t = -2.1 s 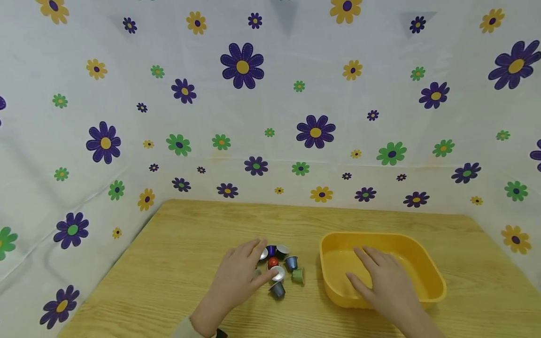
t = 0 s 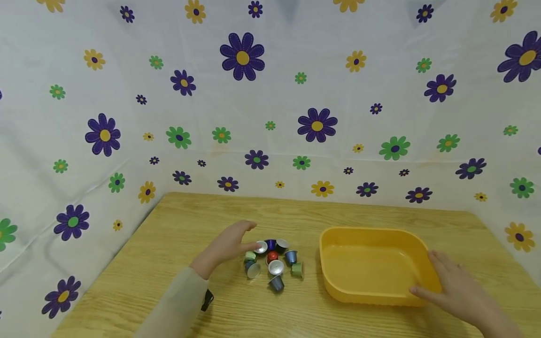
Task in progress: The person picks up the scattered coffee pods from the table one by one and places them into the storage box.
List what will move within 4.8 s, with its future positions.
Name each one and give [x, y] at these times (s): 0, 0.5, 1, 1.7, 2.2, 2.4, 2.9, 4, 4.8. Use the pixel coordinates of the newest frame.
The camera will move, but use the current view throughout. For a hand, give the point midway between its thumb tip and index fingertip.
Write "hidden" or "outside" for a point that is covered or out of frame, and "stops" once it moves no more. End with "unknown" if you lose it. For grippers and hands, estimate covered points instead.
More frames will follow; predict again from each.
dark coffee pod with silver lid: [261, 248] [261, 248] [261, 248] [261, 247] [259, 242] [259, 238] [270, 236] [306, 237] [329, 247]
left hand: [251, 230] [257, 236] [257, 240] [256, 246] [254, 242] [254, 238] [266, 236] [300, 237] [321, 246]

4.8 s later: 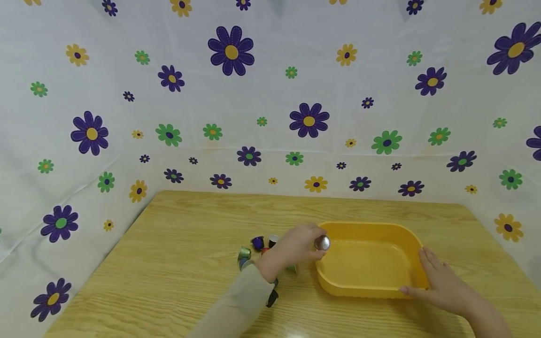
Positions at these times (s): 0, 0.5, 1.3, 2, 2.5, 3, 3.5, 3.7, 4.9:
dark coffee pod with silver lid: [322, 243] [328, 248] [328, 274] stops
left hand: [314, 242] [319, 244] [311, 242] [293, 241] [284, 242] [270, 236] [253, 233] [246, 232] [236, 232]

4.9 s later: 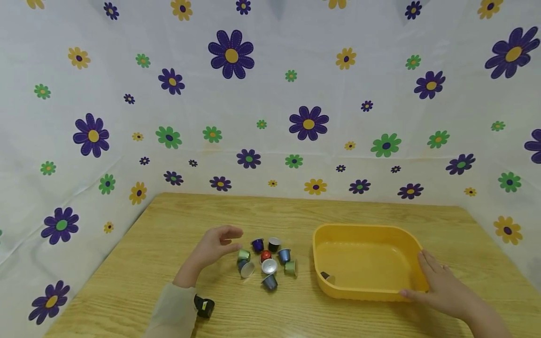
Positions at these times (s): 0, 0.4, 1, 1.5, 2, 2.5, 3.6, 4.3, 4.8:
light green coffee pod: [243, 254] [243, 254] [243, 254] [243, 254] [245, 254] [243, 255] [269, 243] [320, 248] [344, 252]
left hand: [236, 235] [237, 239] [237, 247] [236, 248] [237, 246] [236, 246] [260, 236] [309, 242] [328, 245]

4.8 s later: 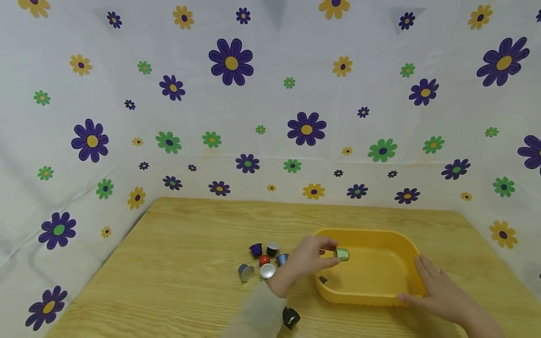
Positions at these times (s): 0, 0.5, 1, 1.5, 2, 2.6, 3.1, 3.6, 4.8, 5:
light green coffee pod: [342, 253] [350, 258] [344, 282] stops
left hand: [327, 249] [334, 253] [331, 254] [306, 248] [274, 242] [249, 242] [247, 250] [243, 262] stops

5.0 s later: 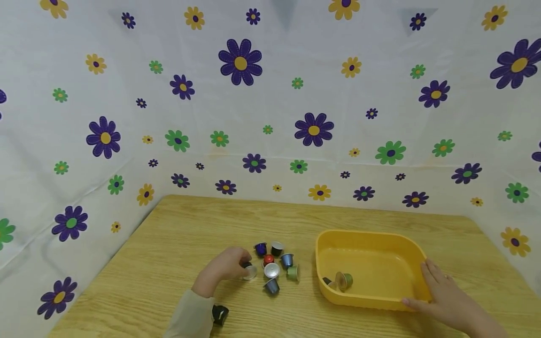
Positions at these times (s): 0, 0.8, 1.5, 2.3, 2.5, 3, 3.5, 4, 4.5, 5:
steel blue coffee pod: [249, 270] [255, 263] [282, 263] [309, 261] [313, 259] [325, 250] [334, 252] [335, 255] [335, 255] [329, 270]
left hand: [244, 261] [249, 254] [276, 253] [300, 252] [306, 251] [315, 244] [324, 247] [328, 249] [328, 248] [325, 245]

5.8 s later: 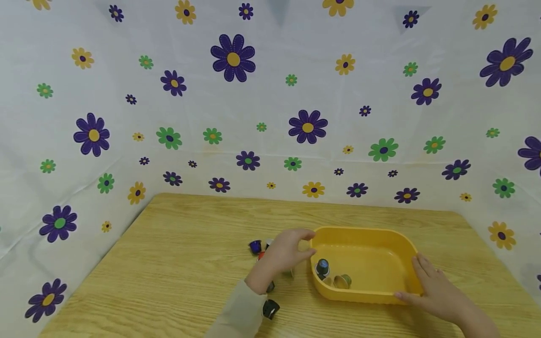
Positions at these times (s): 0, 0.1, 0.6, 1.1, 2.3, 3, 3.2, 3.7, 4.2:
left hand: [305, 239] [302, 238] [284, 242] [268, 248] [267, 271] [264, 268] [260, 271] [262, 280] [265, 281]

